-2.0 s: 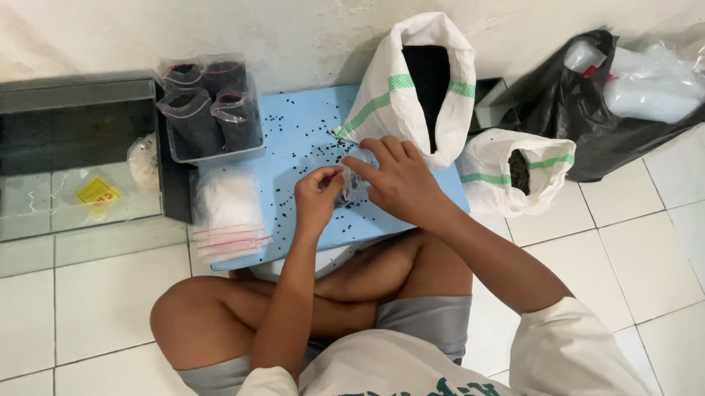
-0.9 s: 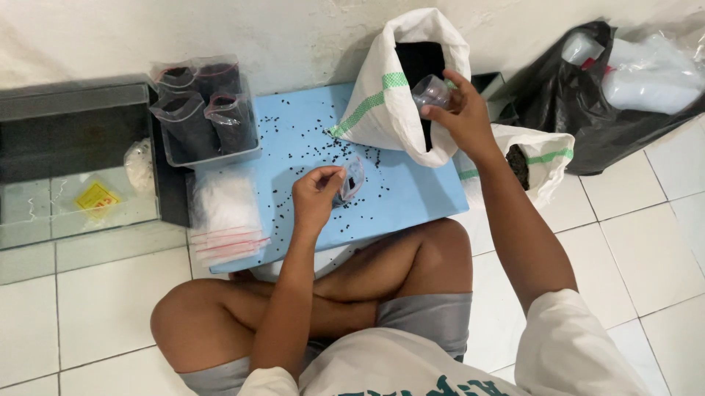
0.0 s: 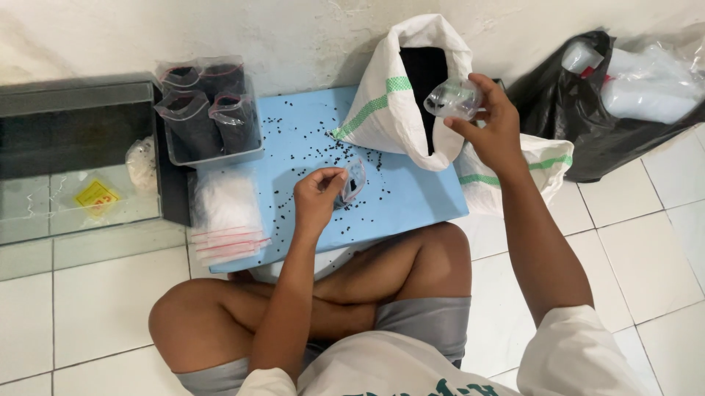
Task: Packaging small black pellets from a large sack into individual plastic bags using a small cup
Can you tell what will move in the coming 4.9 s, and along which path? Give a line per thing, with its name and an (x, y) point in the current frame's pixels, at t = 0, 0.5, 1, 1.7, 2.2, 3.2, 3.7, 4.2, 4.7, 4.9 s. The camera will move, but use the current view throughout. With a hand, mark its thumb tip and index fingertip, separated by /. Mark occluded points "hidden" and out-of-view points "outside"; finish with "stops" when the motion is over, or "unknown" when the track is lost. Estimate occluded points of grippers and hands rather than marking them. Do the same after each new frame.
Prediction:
small clear plastic cup: (454, 100) (368, 172) (448, 97) (430, 108) stops
small clear zip bag with black pellets: (351, 183) (351, 186) (350, 185) (351, 188) (343, 187) (330, 176) (330, 181) (328, 187) (332, 192) (332, 191)
left hand: (344, 174)/(346, 173) (343, 176)/(345, 172) (342, 177)/(344, 173) (341, 178)/(340, 176) (351, 201)/(336, 172) (328, 191)/(322, 203) (337, 205)/(321, 204) stops
right hand: (447, 119)/(468, 79) (373, 189)/(360, 154) (434, 117)/(470, 77) (374, 192)/(376, 161) (358, 180)/(347, 172) (347, 186)/(346, 183) (349, 185)/(351, 187) (349, 185)/(353, 187) (347, 185)/(349, 184) (345, 192)/(347, 185)

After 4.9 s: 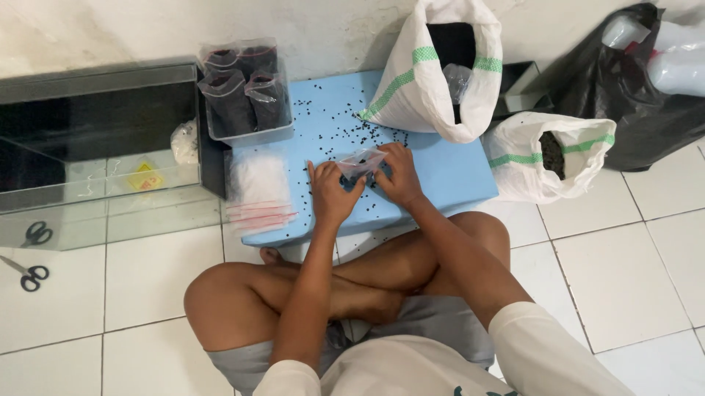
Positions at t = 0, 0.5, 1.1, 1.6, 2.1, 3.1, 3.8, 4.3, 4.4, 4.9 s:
left hand: (364, 179)/(346, 176) (365, 176)/(349, 165) (346, 166)/(341, 167) (347, 166)/(342, 169) (355, 168)/(348, 160) (365, 177)/(345, 153) (364, 179)/(349, 162) (365, 179)/(348, 166) (365, 180)/(350, 166) (358, 178)/(346, 166)

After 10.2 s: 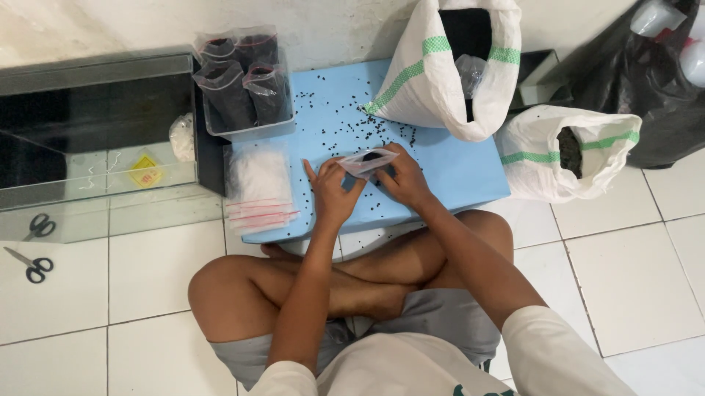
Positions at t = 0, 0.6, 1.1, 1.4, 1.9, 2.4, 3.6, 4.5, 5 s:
right hand: (373, 167)/(373, 156) (375, 169)/(373, 157) (370, 168)/(377, 154) (375, 160)/(383, 164) (370, 163)/(386, 166) (372, 161)/(386, 162) (368, 170)/(390, 170) (368, 175)/(385, 170) (374, 173)/(385, 166)

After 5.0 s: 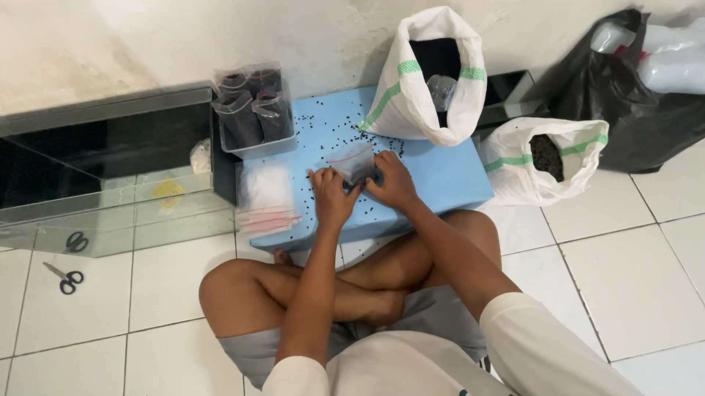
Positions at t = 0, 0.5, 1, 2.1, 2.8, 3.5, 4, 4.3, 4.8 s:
left hand: (360, 187)/(346, 182) (357, 184)/(343, 183) (356, 184)/(346, 186) (361, 177)/(347, 168) (359, 183)/(341, 181) (353, 180)/(349, 181) (351, 181)/(349, 186) (362, 182)/(351, 172) (362, 182)/(350, 168)
right hand: (366, 178)/(375, 172) (365, 175)/(376, 173) (364, 172)/(376, 172) (357, 176)/(369, 166) (364, 175)/(363, 163) (363, 174)/(367, 161) (363, 176)/(368, 168) (363, 176)/(366, 159) (369, 165)/(380, 136)

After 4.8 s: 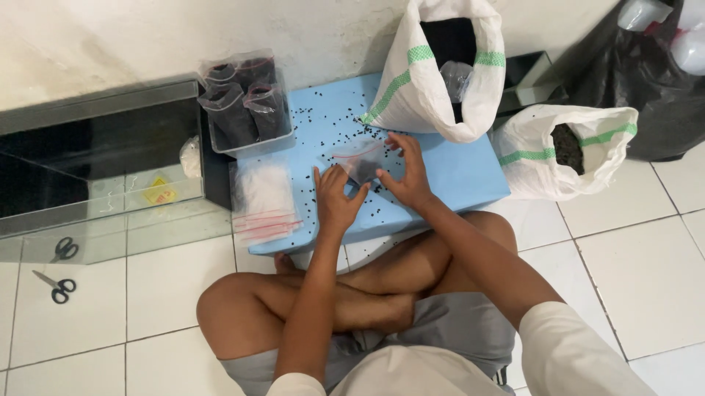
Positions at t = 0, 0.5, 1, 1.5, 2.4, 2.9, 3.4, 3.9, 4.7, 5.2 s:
small clear plastic cup: (456, 79) (456, 79) (456, 79) (460, 63) (442, 43) (476, 27) (487, 25) (485, 33) (491, 35) (486, 31)
small clear zip bag with black pellets: (361, 162) (360, 164) (355, 171) (356, 171) (353, 173) (356, 172) (374, 162) (377, 152) (371, 151) (368, 145)
left hand: (368, 184)/(354, 168) (373, 186)/(354, 164) (371, 186)/(356, 171) (376, 181)/(360, 160) (375, 182)/(358, 168) (377, 178)/(360, 167) (392, 166)/(377, 151) (393, 156)/(378, 136) (387, 156)/(368, 124) (385, 152)/(360, 114)
right hand: (377, 168)/(389, 135) (369, 166)/(372, 165) (433, 80)/(436, 69) (448, 74)/(453, 55) (445, 62)/(439, 36) (476, 31)/(477, 2) (492, 27)/outside (485, 37)/(493, 10) (490, 37)/(501, 6) (494, 24)/outside

